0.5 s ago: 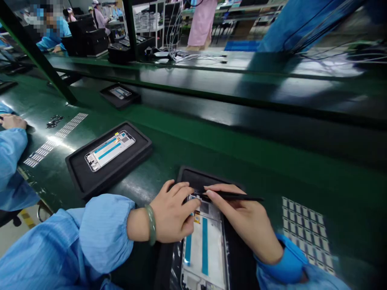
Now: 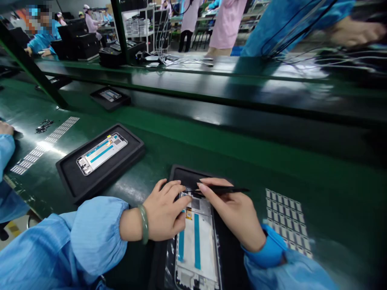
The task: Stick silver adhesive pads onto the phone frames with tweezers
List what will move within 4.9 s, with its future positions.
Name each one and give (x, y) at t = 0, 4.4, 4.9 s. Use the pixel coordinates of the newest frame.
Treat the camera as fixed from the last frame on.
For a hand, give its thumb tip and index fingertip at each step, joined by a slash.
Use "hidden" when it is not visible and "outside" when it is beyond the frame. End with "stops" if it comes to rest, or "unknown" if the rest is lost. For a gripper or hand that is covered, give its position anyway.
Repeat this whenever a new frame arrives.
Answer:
black tray with phone frame: (195, 238) (204, 118) (198, 116)
left hand: (184, 216)/(192, 200) (222, 158)/(229, 149) (226, 146)/(224, 142)

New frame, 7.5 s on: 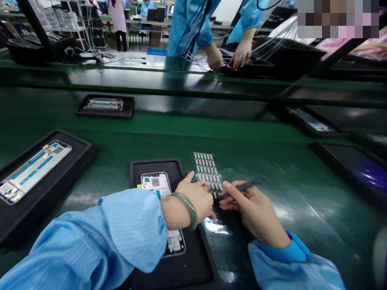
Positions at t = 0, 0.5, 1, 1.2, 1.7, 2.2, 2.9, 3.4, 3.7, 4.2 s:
black tweezers: (243, 187) (251, 190) (241, 194) (237, 193) (247, 172) (205, 157) (168, 161) stops
small silver adhesive pad: hidden hidden hidden hidden (218, 179) (170, 167) (150, 174) stops
left hand: (217, 215)/(209, 198) (213, 209)/(208, 205) (212, 207)/(208, 207) (211, 207)/(208, 206) (220, 197)/(214, 186) (172, 171)/(169, 179) (147, 194)/(149, 184) (146, 193)/(148, 184) (146, 193)/(148, 183) (148, 191)/(152, 181)
right hand: (222, 184)/(228, 186) (230, 183)/(237, 186) (219, 188)/(227, 191) (217, 188)/(224, 192) (228, 165)/(232, 168) (180, 156)/(188, 155) (153, 162)/(159, 163) (152, 163)/(158, 164) stops

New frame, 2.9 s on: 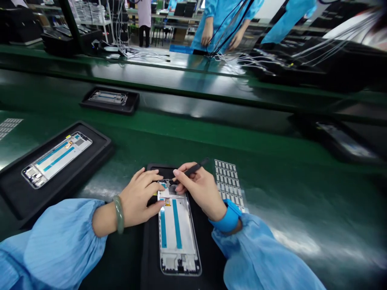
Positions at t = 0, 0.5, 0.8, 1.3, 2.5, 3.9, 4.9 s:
left hand: (162, 201)/(165, 191) (161, 200)/(165, 190) (162, 200)/(164, 190) (164, 199)/(169, 188) stops

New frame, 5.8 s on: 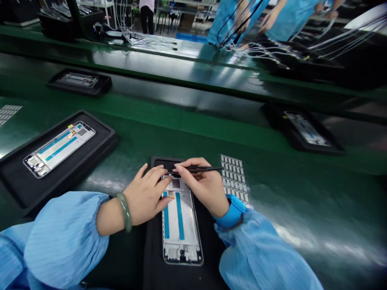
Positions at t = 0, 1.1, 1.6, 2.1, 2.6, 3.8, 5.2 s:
black tweezers: (197, 170) (190, 176) (192, 174) (184, 176) (193, 166) (192, 168) (191, 171)
right hand: (179, 167)/(180, 166) (173, 172)/(172, 171) (177, 169)/(176, 170) (174, 172)/(171, 172) (176, 166)/(177, 167) (175, 167)/(176, 168) (175, 169)/(175, 170)

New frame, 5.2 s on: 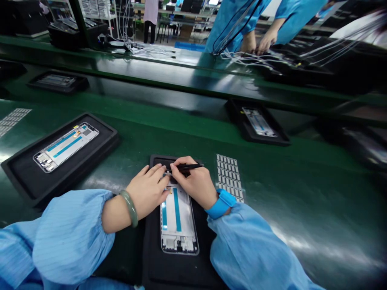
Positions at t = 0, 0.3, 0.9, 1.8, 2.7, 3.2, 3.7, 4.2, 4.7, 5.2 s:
black tweezers: (187, 168) (236, 153) (301, 181) hidden (195, 250) (262, 209) (278, 196) (258, 204) stops
black tray with phone frame: (178, 213) (178, 212) (186, 193) (160, 101) stops
black tray with phone frame: (258, 122) (258, 122) (258, 122) (244, 117) (186, 199) (185, 206) (185, 212) (188, 209) stops
left hand: (169, 190)/(170, 175) (203, 218)/(189, 182) (224, 215)/(205, 178) (178, 138)/(174, 128) (182, 145)/(183, 132) (179, 157)/(178, 146) (182, 167)/(183, 156) (242, 231)/(229, 201) (236, 221)/(225, 198) (230, 206)/(224, 199)
right hand: (173, 165)/(173, 167) (213, 146)/(215, 149) (269, 168)/(272, 172) (257, 138)/(259, 135) (200, 254)/(188, 242) (256, 196)/(257, 218) (276, 186)/(258, 191) (239, 193)/(249, 201) (241, 191)/(251, 198) (242, 189)/(250, 197)

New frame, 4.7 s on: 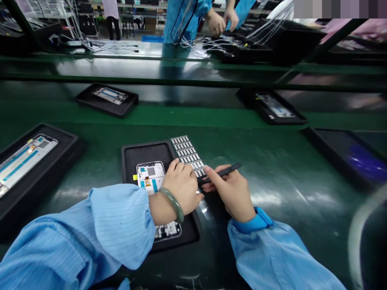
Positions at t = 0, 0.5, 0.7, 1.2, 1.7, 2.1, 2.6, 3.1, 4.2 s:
black tweezers: (219, 174) (218, 173) (218, 173) (220, 172) (206, 161) (172, 143) (163, 148) (162, 149) (162, 152)
small silver adhesive pad: hidden hidden hidden (203, 183) (176, 173) (150, 158) (144, 163) stops
left hand: (204, 195)/(195, 177) (198, 183)/(194, 178) (200, 186)/(193, 178) (199, 189)/(198, 167) (174, 176)/(174, 182) (146, 180)/(144, 169) (145, 184)/(144, 174) (146, 185)/(146, 171) (146, 184)/(148, 168)
right hand: (203, 167)/(214, 171) (204, 165)/(213, 170) (204, 165)/(213, 171) (208, 163)/(212, 165) (194, 156)/(199, 159) (158, 140)/(164, 144) (148, 148)/(155, 152) (147, 148)/(154, 151) (148, 154)/(153, 153)

